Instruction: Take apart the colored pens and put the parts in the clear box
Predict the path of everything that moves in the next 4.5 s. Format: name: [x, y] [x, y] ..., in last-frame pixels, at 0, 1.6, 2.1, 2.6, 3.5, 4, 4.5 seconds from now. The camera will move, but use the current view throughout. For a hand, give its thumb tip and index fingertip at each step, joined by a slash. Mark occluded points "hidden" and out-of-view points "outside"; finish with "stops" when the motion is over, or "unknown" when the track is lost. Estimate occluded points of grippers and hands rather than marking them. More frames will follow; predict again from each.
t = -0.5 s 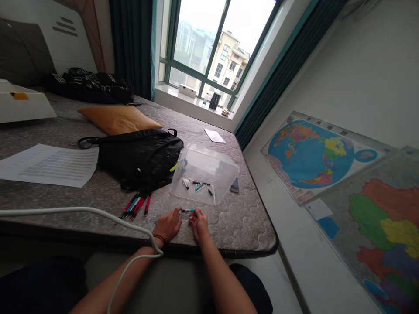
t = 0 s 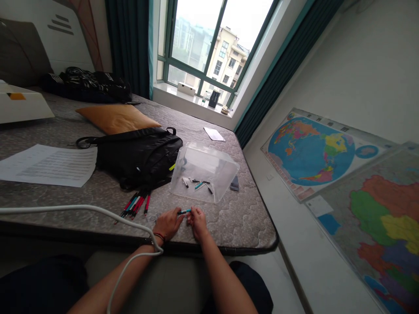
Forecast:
teal pen: [185, 212] [183, 210] [187, 213] [202, 185] stops
right hand: [192, 207]/[191, 211] [196, 207]/[194, 212] [192, 207]/[191, 212] [206, 183]/[204, 188] [184, 204]/[180, 214] [190, 202]/[182, 210] [187, 206]/[186, 210]

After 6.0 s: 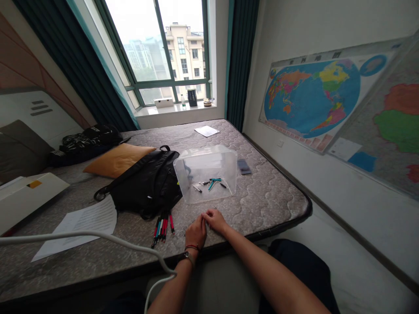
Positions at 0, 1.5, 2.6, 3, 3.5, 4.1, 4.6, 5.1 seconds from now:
red pen: [172, 222] [172, 222] [172, 222] [172, 220] [210, 219] stops
black pen grip section: hidden hidden hidden hidden [219, 216] [217, 221] [213, 219] [211, 220]
left hand: [204, 220]/[205, 219] [203, 220]/[206, 224] [169, 237]/[174, 230] [174, 227]/[178, 228] [203, 223]/[209, 221] [212, 224]/[213, 220] [208, 225]/[210, 222] [207, 224]/[210, 222]
right hand: [202, 214]/[206, 219] [208, 217]/[209, 223] [228, 215]/[227, 216] stops

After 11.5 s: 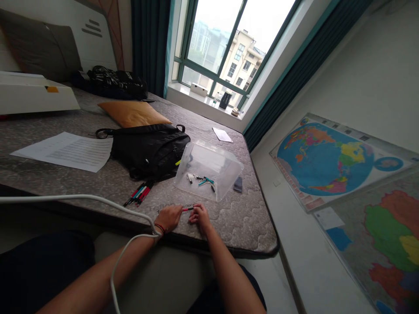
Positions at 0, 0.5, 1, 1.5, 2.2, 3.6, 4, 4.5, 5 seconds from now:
red pen: [186, 209] [185, 210] [186, 211] [186, 210] [177, 203] [181, 206] [180, 204] [186, 217] [186, 220]
black pen grip section: [191, 208] [191, 209] [191, 210] [191, 209] [196, 205] [190, 208] [194, 206] [195, 209] [211, 188]
white ink refill: hidden hidden hidden hidden [187, 206] hidden hidden [190, 220] [192, 223]
left hand: [182, 210]/[181, 213] [182, 210]/[180, 213] [183, 210]/[180, 213] [183, 210]/[180, 211] [179, 205]/[179, 206] [180, 206]/[181, 208] [179, 207]/[180, 208] [185, 218]/[185, 216] [185, 218]/[189, 217]
right hand: [194, 205]/[194, 209] [193, 206]/[193, 209] [192, 208]/[194, 207] [193, 209]/[195, 207] [199, 205]/[201, 204] [193, 207]/[195, 205] [198, 206]/[200, 205] [199, 206]/[202, 209] [212, 193]/[213, 195]

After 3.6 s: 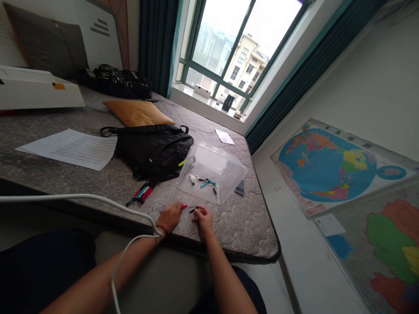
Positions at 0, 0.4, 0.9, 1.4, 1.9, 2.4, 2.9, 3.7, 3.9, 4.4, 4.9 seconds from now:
red pen: [183, 208] [183, 206] [188, 219] [188, 222] [187, 213] [188, 210] [186, 210] [187, 212] [186, 210] stops
black pen grip section: [192, 210] [197, 208] [197, 211] [214, 190] stops
white ink refill: hidden hidden [192, 223] [193, 226] [192, 216] [191, 213] [191, 213] [192, 211] [192, 211] [197, 216] [212, 195]
left hand: [183, 208]/[183, 210] [182, 208]/[183, 209] [187, 220]/[187, 218] [187, 220]/[190, 219] [185, 213]/[185, 214] [184, 212]/[184, 213] stops
right hand: [195, 210]/[197, 207] [201, 208]/[202, 207] [201, 208]/[204, 212] [214, 196]/[216, 197] [195, 215]/[195, 211] [191, 215]/[190, 214] [206, 208]/[205, 210] [187, 211]/[186, 212] [189, 210]/[187, 213] [202, 210]/[200, 215] [211, 195]/[209, 203]

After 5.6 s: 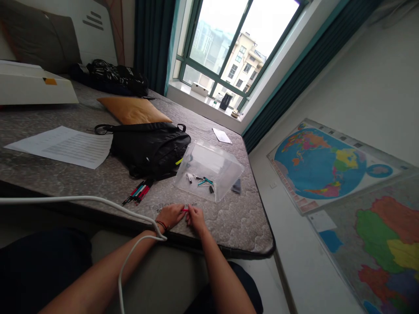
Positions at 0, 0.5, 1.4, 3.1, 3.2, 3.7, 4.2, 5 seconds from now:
red pen: [185, 210] [200, 206] [190, 207] [184, 202] [183, 202] [185, 203] stops
right hand: [190, 205]/[188, 214] [204, 203]/[198, 208] [195, 203]/[190, 210] unknown

